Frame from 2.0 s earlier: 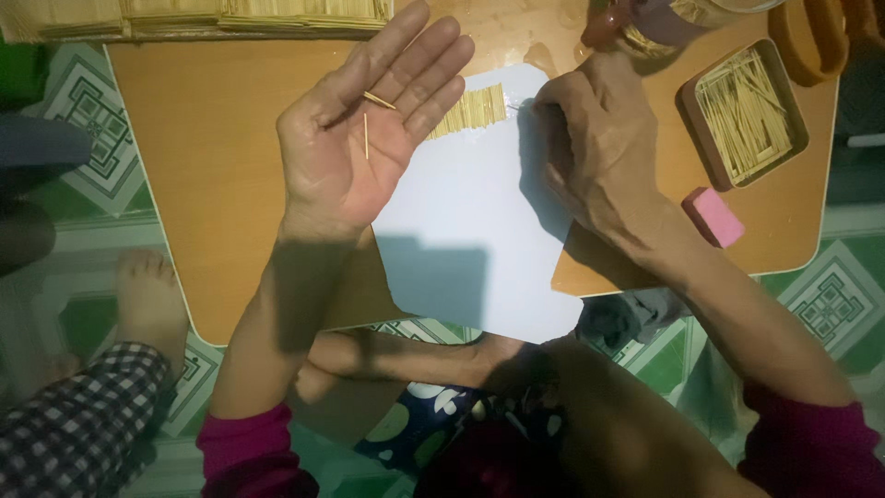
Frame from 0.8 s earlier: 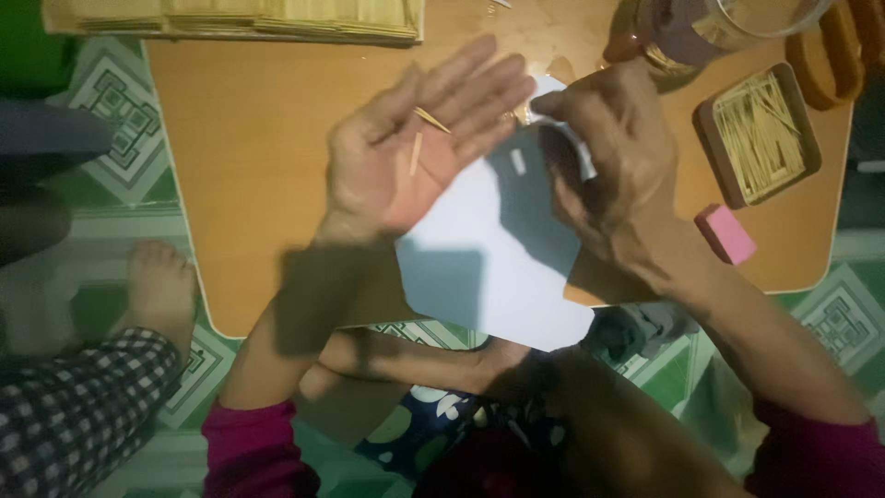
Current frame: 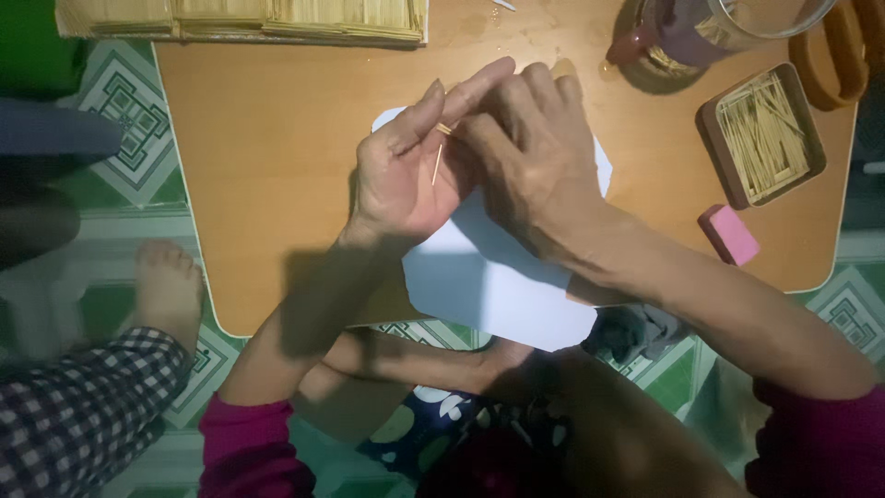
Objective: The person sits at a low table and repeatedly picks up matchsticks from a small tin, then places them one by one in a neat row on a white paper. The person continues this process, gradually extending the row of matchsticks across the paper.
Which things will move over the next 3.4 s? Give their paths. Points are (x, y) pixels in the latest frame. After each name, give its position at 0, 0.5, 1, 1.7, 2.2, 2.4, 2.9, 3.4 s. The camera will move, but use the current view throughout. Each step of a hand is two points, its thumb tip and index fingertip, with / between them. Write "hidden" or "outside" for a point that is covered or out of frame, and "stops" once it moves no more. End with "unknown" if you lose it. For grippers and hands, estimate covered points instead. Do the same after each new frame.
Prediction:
thin wooden matchstick: (437, 165) (443, 165) (433, 160) (397, 133) stops
thin wooden matchstick: (444, 130) (449, 130) (449, 129) (404, 97) (409, 102) stops
thin wooden matchstick: (447, 127) (451, 129) (486, 122) (531, 113) stops
left hand: (435, 83)/(509, 67) (444, 85)/(508, 70) (437, 86)/(502, 56) (382, 49)/(445, 16) (396, 58)/(448, 20) (394, 60)/(449, 22) (402, 60)/(455, 22) (401, 61)/(451, 21)
right hand: (475, 114)/(471, 125) (479, 113)/(478, 126) (560, 76)/(540, 60) (584, 131)/(573, 109) (581, 131)/(569, 123) (563, 109)/(571, 118) (575, 130)/(564, 129) (577, 131)/(568, 135)

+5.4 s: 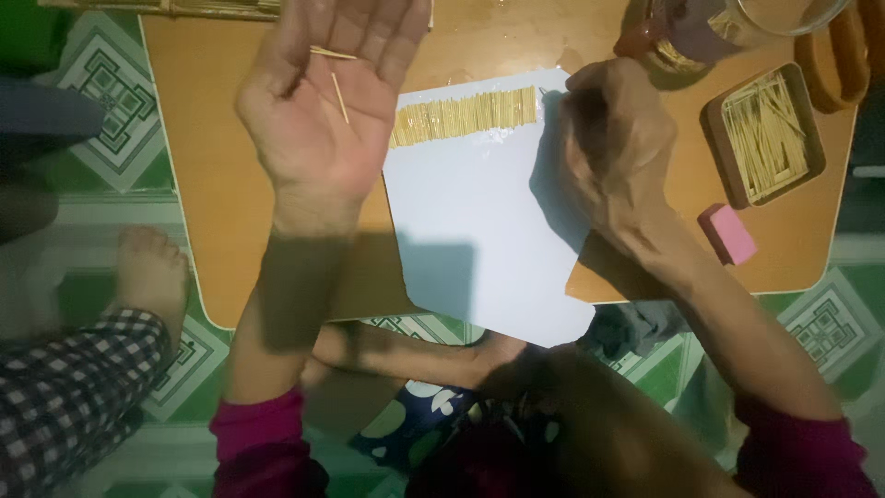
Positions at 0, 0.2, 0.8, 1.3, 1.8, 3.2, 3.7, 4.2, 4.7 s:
thin wooden matchstick: (340, 98) (361, 106) (438, 154) (456, 171) (458, 168) (408, 122) stops
thin wooden matchstick: (335, 54) (359, 63) (452, 120) (459, 131) (467, 142) (411, 93) stops
thin wooden matchstick: (333, 51) (360, 62) (453, 118) (465, 137) (486, 138) (545, 104) stops
left hand: (292, 11)/outside (326, 17)/outside (430, 69)/(509, 31) (449, 90)/(531, 72) (460, 85)/(534, 65) (392, 35)/outside (393, 39)/outside (394, 41)/outside (399, 44)/(464, 3)
right hand: (597, 108)/(599, 93) (573, 97)/(575, 109) (597, 99)/(585, 98) (474, 126)/(473, 122) (512, 139)/(498, 131) (571, 95)/(580, 105) (572, 107)/(581, 114) (574, 107)/(584, 115) (586, 107)/(588, 122)

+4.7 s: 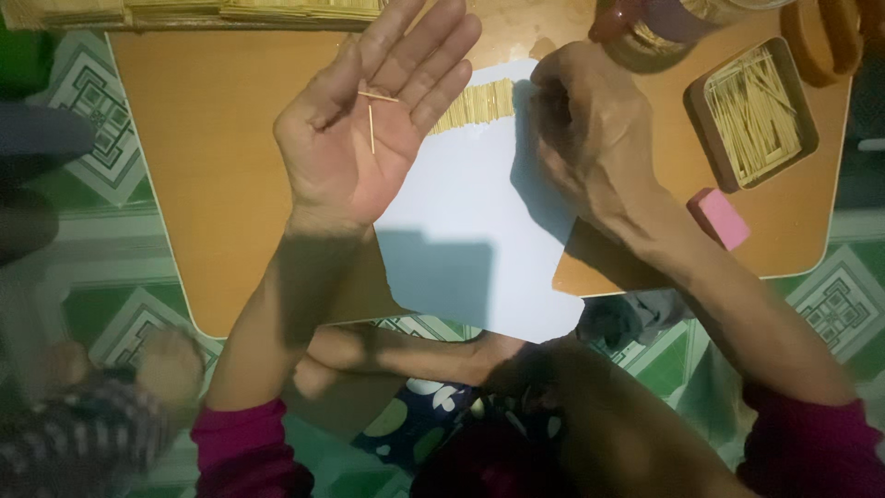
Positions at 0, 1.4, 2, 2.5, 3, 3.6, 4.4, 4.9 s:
thin wooden matchstick: (372, 129) (395, 146) (387, 136) (387, 139) (388, 139) (388, 139) (387, 138) (393, 146)
thin wooden matchstick: (378, 97) (518, 93) (518, 93) (516, 93) (514, 96) (514, 96) (514, 96) hidden
left hand: (347, 46)/outside (362, 63)/(449, 25) (356, 52)/(435, 13) (361, 56)/(437, 16) (367, 60)/(439, 16) (369, 60)/(438, 16) (369, 65)/(437, 14) (367, 67)/(449, 20)
right hand: (558, 96)/(559, 113) (570, 77)/(558, 79) (574, 116)/(557, 98) (550, 101)/(542, 100) (543, 104)/(537, 105) (549, 102)/(536, 98) (551, 100)/(548, 89) (561, 98)/(546, 93)

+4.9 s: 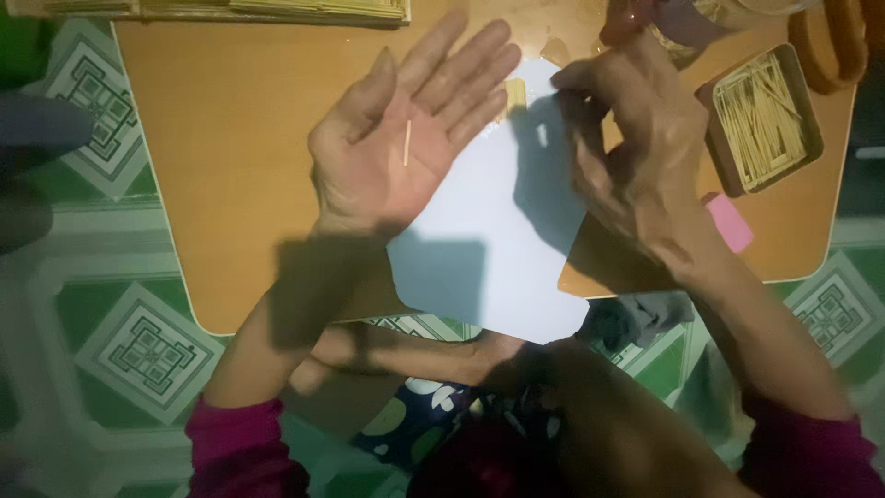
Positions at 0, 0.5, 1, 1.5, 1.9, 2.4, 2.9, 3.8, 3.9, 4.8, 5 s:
thin wooden matchstick: (407, 144) (419, 166) hidden hidden hidden (543, 83) (531, 90) stops
left hand: (385, 63)/(466, 18) (377, 62)/(463, 30) (416, 82)/(483, 48) (433, 96)/(493, 43) (311, 44)/outside (320, 46)/outside (334, 51)/outside (340, 47)/outside (338, 50)/outside (342, 51)/outside (343, 51)/outside
right hand: (578, 99)/(562, 94) (416, 125)/(432, 142) (444, 140)/(458, 152) (463, 153)/(462, 150) (626, 94)/(592, 100) (580, 95)/(561, 84) (548, 100)/(546, 106) (554, 115)/(547, 112) (549, 111)/(544, 116) (542, 118)/(541, 127) (551, 120)/(553, 111)

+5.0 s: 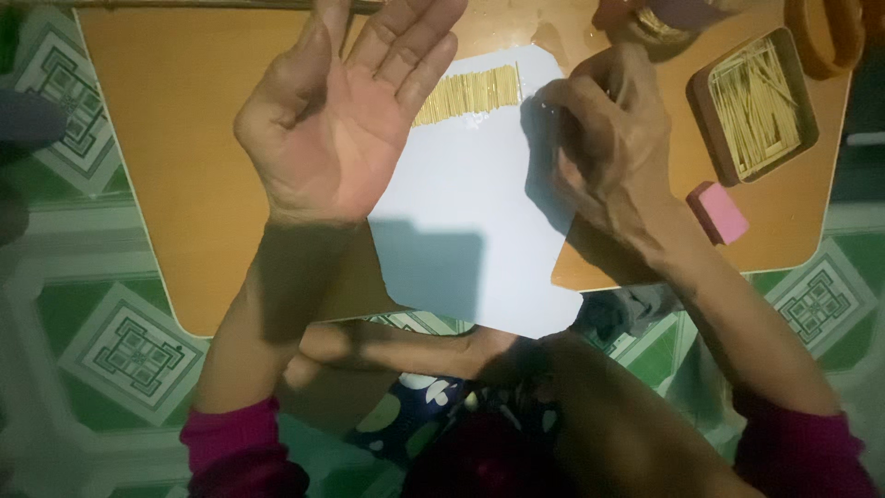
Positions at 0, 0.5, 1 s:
right hand: (542, 111)/(543, 101) (532, 102)/(531, 89) (533, 104)/(527, 109)

